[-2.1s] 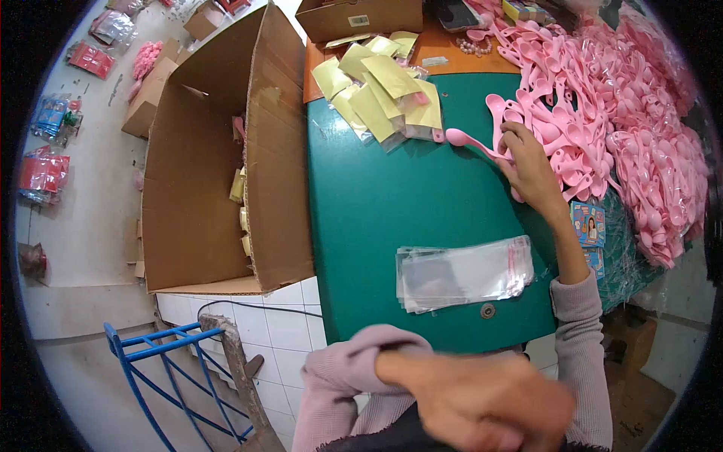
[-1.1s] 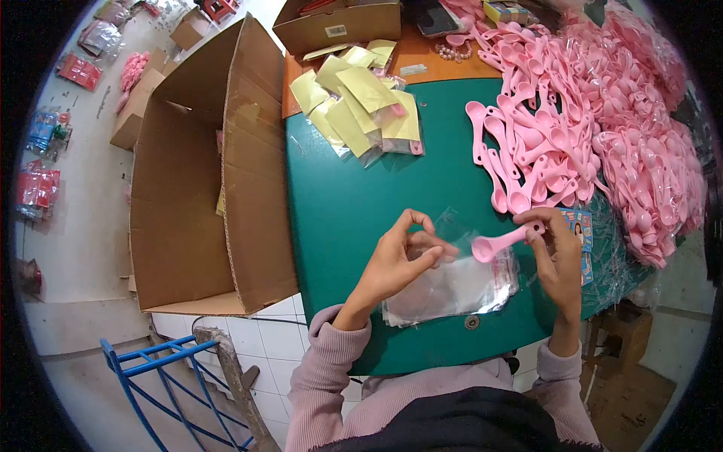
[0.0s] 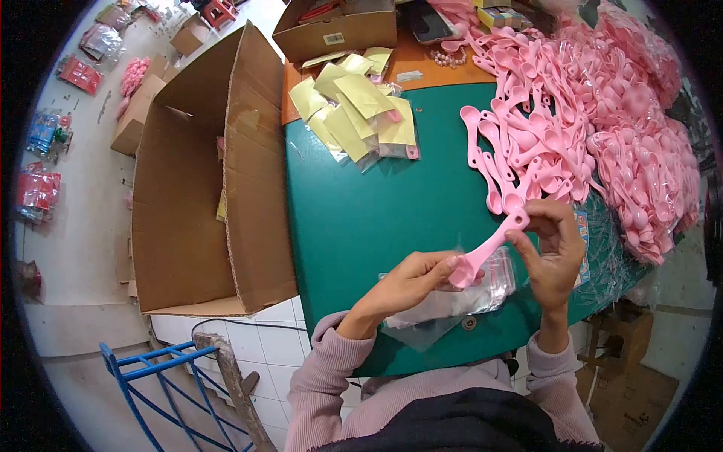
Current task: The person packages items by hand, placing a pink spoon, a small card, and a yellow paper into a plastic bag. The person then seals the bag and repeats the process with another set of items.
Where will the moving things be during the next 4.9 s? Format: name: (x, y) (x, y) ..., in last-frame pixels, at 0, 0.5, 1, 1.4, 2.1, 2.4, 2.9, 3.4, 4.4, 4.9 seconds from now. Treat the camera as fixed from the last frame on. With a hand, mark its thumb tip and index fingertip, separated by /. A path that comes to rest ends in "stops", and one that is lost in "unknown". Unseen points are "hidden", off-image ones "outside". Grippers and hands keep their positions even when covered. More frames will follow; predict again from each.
pink plastic spoon: (488, 247) (455, 283) (442, 266) (442, 275) (453, 267) (457, 264) (461, 273) (455, 239) (453, 258) (461, 255)
clear plastic bag: (443, 296) (457, 277) (459, 243) (461, 255) (463, 287) (468, 253) (469, 262) (444, 217) (439, 234) (443, 231)
blue picture card with yellow back: (570, 228) (570, 228) (568, 229) (551, 222) (494, 279) (483, 249) (464, 254) (447, 200) (440, 219) (442, 219)
left hand: (457, 261)/(476, 265) (459, 255)/(471, 263) (453, 228)/(469, 234) (462, 238)/(474, 248) (474, 285)/(475, 225) (439, 262)/(436, 217) (442, 264)/(441, 236) (421, 271)/(413, 238) (422, 274)/(439, 255) (426, 279)/(443, 267)
right hand: (506, 234)/(522, 212) (495, 266)/(488, 245) (584, 226)/(590, 219) (572, 229)/(576, 224) (489, 288)/(495, 271) (495, 267)/(497, 253) (493, 263)/(497, 259) (448, 292)/(446, 266) (577, 240)/(576, 226) (477, 276)/(478, 257)

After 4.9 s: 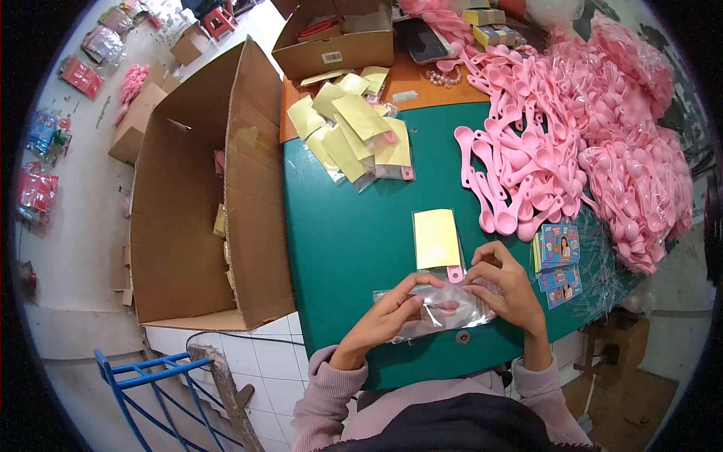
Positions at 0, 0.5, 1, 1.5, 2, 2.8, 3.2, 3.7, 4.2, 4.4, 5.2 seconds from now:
pink plastic spoon: (454, 272) (458, 281) (452, 283) (443, 262) (416, 120) stops
clear plastic bag: (437, 250) (438, 256) (433, 257) (424, 231) (391, 109) stops
blue picture card with yellow back: (436, 238) (436, 247) (431, 248) (422, 222) (387, 106) stops
pink plastic spoon: hidden hidden hidden hidden hidden (504, 198) (499, 273) (499, 261) (499, 260) (494, 262) (477, 281)
clear plastic bag: hidden hidden hidden (438, 307) (458, 299) (446, 298) (447, 302) (440, 295) stops
left hand: (421, 296)/(437, 284) (433, 296)/(427, 288) (424, 286)/(413, 284) (418, 273)/(411, 227) (454, 286)/(458, 270) (444, 277)/(438, 268) (447, 274)/(445, 266) (446, 275)/(446, 256) (447, 281)/(445, 253) (448, 281)/(445, 250) (453, 277)/(457, 255)
right hand: (470, 293)/(471, 275) (467, 287)/(471, 283) (461, 274)/(467, 272) (473, 253)/(470, 229) (488, 191)/(484, 178) (518, 194)/(521, 185) (511, 261)/(521, 249) (523, 249)/(532, 240) (524, 248)/(535, 235) (519, 249)/(533, 235) (499, 264)/(514, 252)

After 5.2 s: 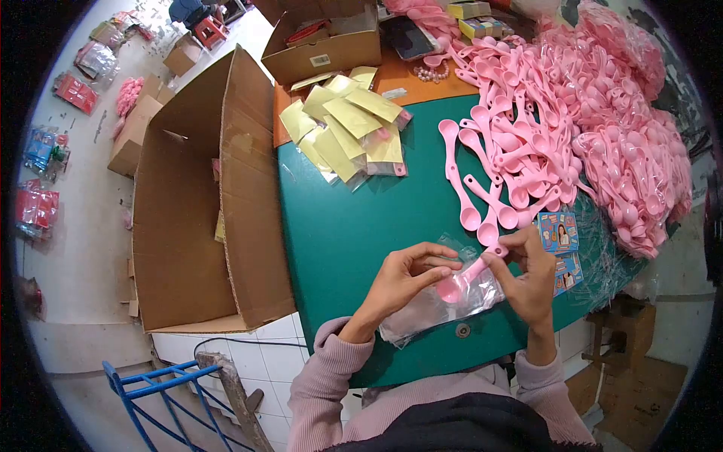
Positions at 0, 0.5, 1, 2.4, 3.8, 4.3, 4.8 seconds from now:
pink plastic spoon: (471, 272) (468, 274) (461, 289) (456, 288) (447, 294) (437, 311) (450, 293)
clear plastic bag: (437, 292) (436, 292) (444, 288) (455, 287) (458, 275) (444, 286) (460, 299)
blue picture card with yellow back: (558, 232) (558, 232) (558, 232) (558, 232) (558, 244) (514, 260) (475, 295)
left hand: (447, 270)/(451, 248) (453, 272)/(460, 258) (454, 274)/(466, 271) (459, 263)/(471, 266) (463, 255)/(475, 263) (469, 271)/(473, 284) (479, 297)/(480, 271)
right hand: (492, 254)/(508, 242) (486, 253)/(504, 239) (483, 259)/(492, 254) (493, 276)/(481, 257) (577, 244)/(579, 236) (539, 256)/(540, 243) (486, 296)/(488, 280)

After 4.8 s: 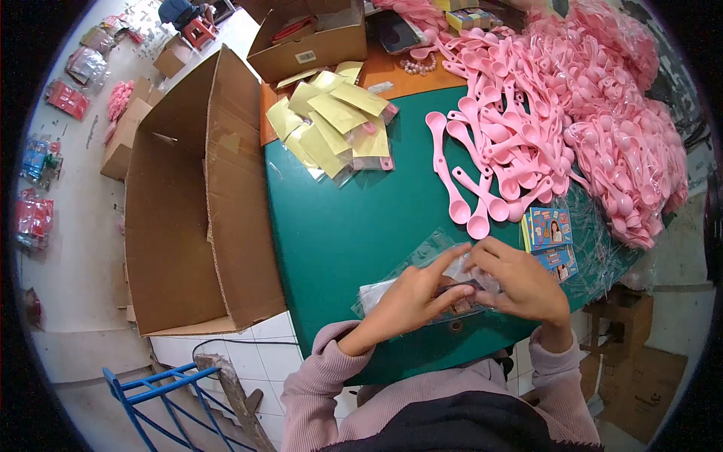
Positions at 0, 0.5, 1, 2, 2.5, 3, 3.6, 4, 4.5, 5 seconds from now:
pink plastic spoon: (439, 288) (451, 269) (440, 280) (412, 268) (412, 271) (415, 265) (425, 256) (422, 255) (421, 265) (424, 269)
clear plastic bag: (450, 294) (457, 261) (427, 266) (408, 245) (407, 249) (410, 244) (425, 239) (421, 234) (417, 238) (417, 240)
blue picture card with yellow back: (463, 290) (458, 256) (412, 249) (406, 229) (405, 234) (408, 229) (425, 221) (419, 218) (414, 225) (414, 229)
left hand: (469, 292)/(470, 265) (412, 269)/(414, 238) (402, 266)/(395, 237) (397, 299)/(372, 254) (393, 300)/(367, 253) (394, 291)/(366, 247) (401, 278)/(372, 229) (402, 280)/(377, 241) (412, 291)/(406, 276) (415, 290)/(403, 279)
right hand: (476, 291)/(478, 274) (484, 271)/(486, 262) (442, 286)/(439, 254) (419, 320)/(419, 303) (411, 321)/(412, 305) (410, 313)/(409, 300) (524, 282)/(523, 268) (451, 297)/(453, 260) (443, 286)/(449, 272) (449, 279)/(450, 269)

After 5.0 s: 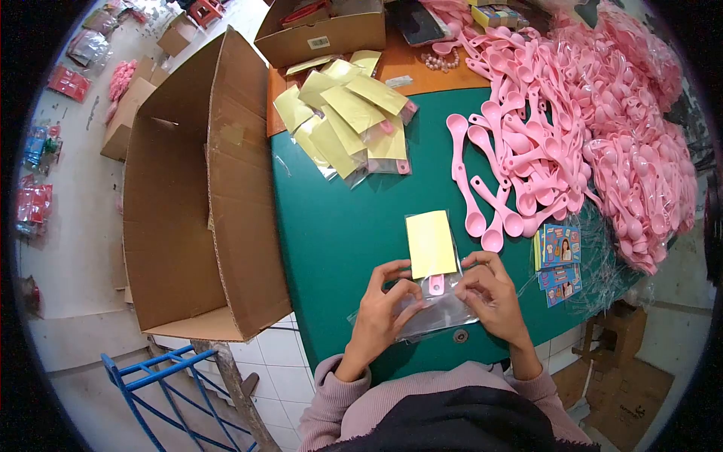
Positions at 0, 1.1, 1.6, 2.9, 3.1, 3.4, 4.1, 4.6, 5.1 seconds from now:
pink plastic spoon: (436, 284) (435, 288) (365, 188) stops
clear plastic bag: (433, 255) (426, 259) (353, 161) stops
blue picture card with yellow back: (430, 244) (425, 249) (348, 153) stops
pink plastic spoon: (467, 198) (467, 198) (468, 188) (447, 274) (427, 295) (411, 305) (424, 304) (433, 314) (438, 307)
clear plastic bag: hidden hidden (438, 292) (429, 289) (436, 288) (426, 282) (439, 293) (447, 307) (447, 309)
blue picture card with yellow back: (560, 244) (560, 244) (560, 244) (560, 244) (560, 244) (561, 245) (504, 279) (470, 309) (461, 304)
left hand: (425, 302)/(414, 292) (415, 291)/(413, 268) (429, 276)/(422, 246) (425, 275)/(439, 280) (429, 271)/(444, 279) (423, 268)/(442, 274) (435, 278)/(444, 290) (447, 297)/(453, 296) (452, 312)/(451, 253)
right hand: (460, 294)/(462, 285) (459, 281)/(455, 263) (464, 191)/(463, 164) (470, 265)/(480, 236) (471, 308)/(467, 271) (576, 243)/(591, 238) (510, 280)/(514, 265) (487, 302)/(493, 286) (464, 316)/(465, 301)

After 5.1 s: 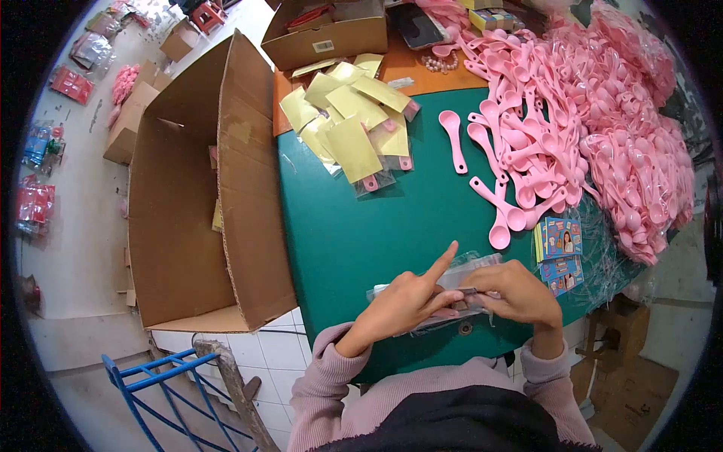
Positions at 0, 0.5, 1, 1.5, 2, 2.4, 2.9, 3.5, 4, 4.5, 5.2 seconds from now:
pink plastic spoon: (442, 296) (447, 289) (450, 254) (448, 268) (447, 281) (452, 279) (459, 297) (456, 299) (396, 179) (404, 187) (404, 187)
clear plastic bag: (452, 297) (452, 280) (440, 231) (442, 240) (434, 260) (436, 259) (440, 271) (436, 272) (376, 155) (391, 157) (391, 157)
blue picture card with yellow back: (465, 293) (445, 274) (442, 217) (443, 226) (435, 243) (435, 243) (439, 263) (434, 264) (375, 146) (391, 152) (391, 152)
pink plastic spoon: (497, 202) (497, 202) (497, 202) (497, 202) (497, 202) (497, 202) (497, 202) (497, 202) (480, 188) (481, 194) (504, 246)
pink plastic spoon: (499, 216) (499, 216) (499, 216) (499, 216) (499, 216) (499, 216) (499, 216) (499, 216) (499, 216) (495, 235) (474, 216)
left hand: (457, 300)/(454, 243) (418, 293)/(417, 248) (410, 286)/(400, 252) (417, 296)/(409, 254) (418, 295)/(413, 256) (418, 293)/(435, 282) (432, 317)/(430, 303) (424, 301)/(415, 290) (397, 212)/(385, 175) (453, 274)/(450, 262) (453, 275)/(447, 247)
right hand: (469, 304)/(469, 289) (480, 279)/(485, 278) (441, 304)/(439, 281) (432, 305)/(439, 294) (461, 341)/(467, 331) (557, 267)/(559, 239) (471, 307)/(469, 295) (463, 289)/(465, 281) (485, 204)/(486, 185) (488, 196)/(481, 177) (529, 233)/(552, 225)

